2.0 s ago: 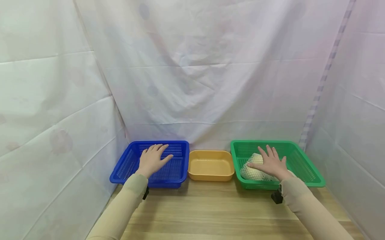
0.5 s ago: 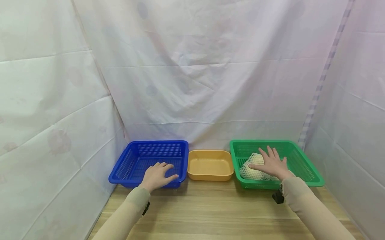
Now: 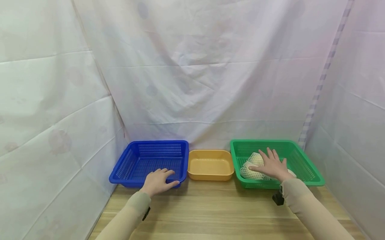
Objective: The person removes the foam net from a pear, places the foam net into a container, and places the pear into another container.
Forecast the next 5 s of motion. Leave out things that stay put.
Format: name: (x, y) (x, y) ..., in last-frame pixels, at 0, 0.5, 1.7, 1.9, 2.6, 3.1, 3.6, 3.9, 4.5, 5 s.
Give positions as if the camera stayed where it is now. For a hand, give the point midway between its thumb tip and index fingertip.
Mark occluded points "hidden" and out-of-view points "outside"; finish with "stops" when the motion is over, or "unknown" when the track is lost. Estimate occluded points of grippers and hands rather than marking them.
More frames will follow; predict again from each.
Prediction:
right hand: (256, 160) (256, 160) (252, 163) (250, 165) (247, 168) (247, 170) stops

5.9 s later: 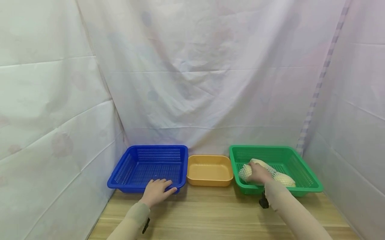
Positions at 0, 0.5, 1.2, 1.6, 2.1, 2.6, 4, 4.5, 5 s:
yellow pear: (250, 172) (250, 169) (251, 166) (250, 164) (247, 163) (244, 162) (234, 167) (231, 169) (228, 172)
white foam net: (247, 172) (247, 169) (247, 165) (246, 164) (244, 163) (241, 162) (231, 166) (228, 168) (225, 171)
right hand: (248, 173) (249, 170) (248, 166) (248, 165) (245, 163) (241, 162) (230, 167) (227, 169) (224, 172)

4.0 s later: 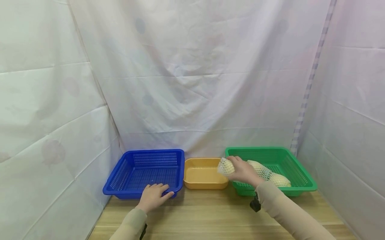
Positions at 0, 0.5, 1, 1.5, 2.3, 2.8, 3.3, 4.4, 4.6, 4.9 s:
yellow pear: (230, 168) (227, 170) (224, 173) (221, 178) (217, 186) (215, 193) (215, 199) (214, 204) stops
white foam net: (227, 167) (224, 169) (221, 172) (218, 178) (214, 186) (212, 192) (212, 199) (211, 204) stops
right hand: (227, 168) (224, 171) (220, 174) (219, 179) (215, 187) (214, 193) (214, 201) (211, 206) stops

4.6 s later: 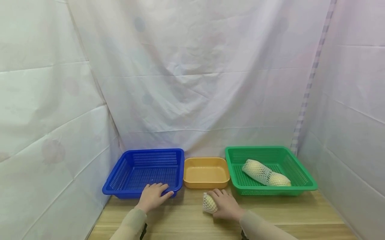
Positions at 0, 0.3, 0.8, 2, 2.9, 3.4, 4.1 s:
left hand: (170, 192) (170, 192) (176, 188) (203, 204) (203, 204) (208, 204) (209, 201)

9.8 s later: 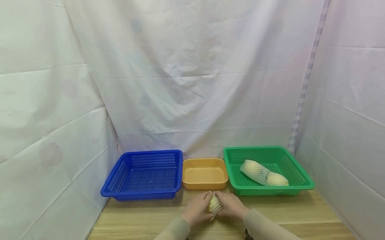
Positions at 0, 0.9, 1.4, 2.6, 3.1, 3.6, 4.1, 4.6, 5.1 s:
yellow pear: (212, 203) (210, 203) (207, 201) (202, 202) stops
white foam net: (216, 205) (215, 203) (215, 201) (219, 200) (217, 195) (215, 183) (210, 170) (207, 174) (208, 176)
left hand: (213, 205) (211, 205) (208, 203) (202, 205) stops
right hand: (214, 206) (216, 205) (216, 203) (223, 202) (220, 197) (220, 185) (213, 172) (211, 175) (211, 176)

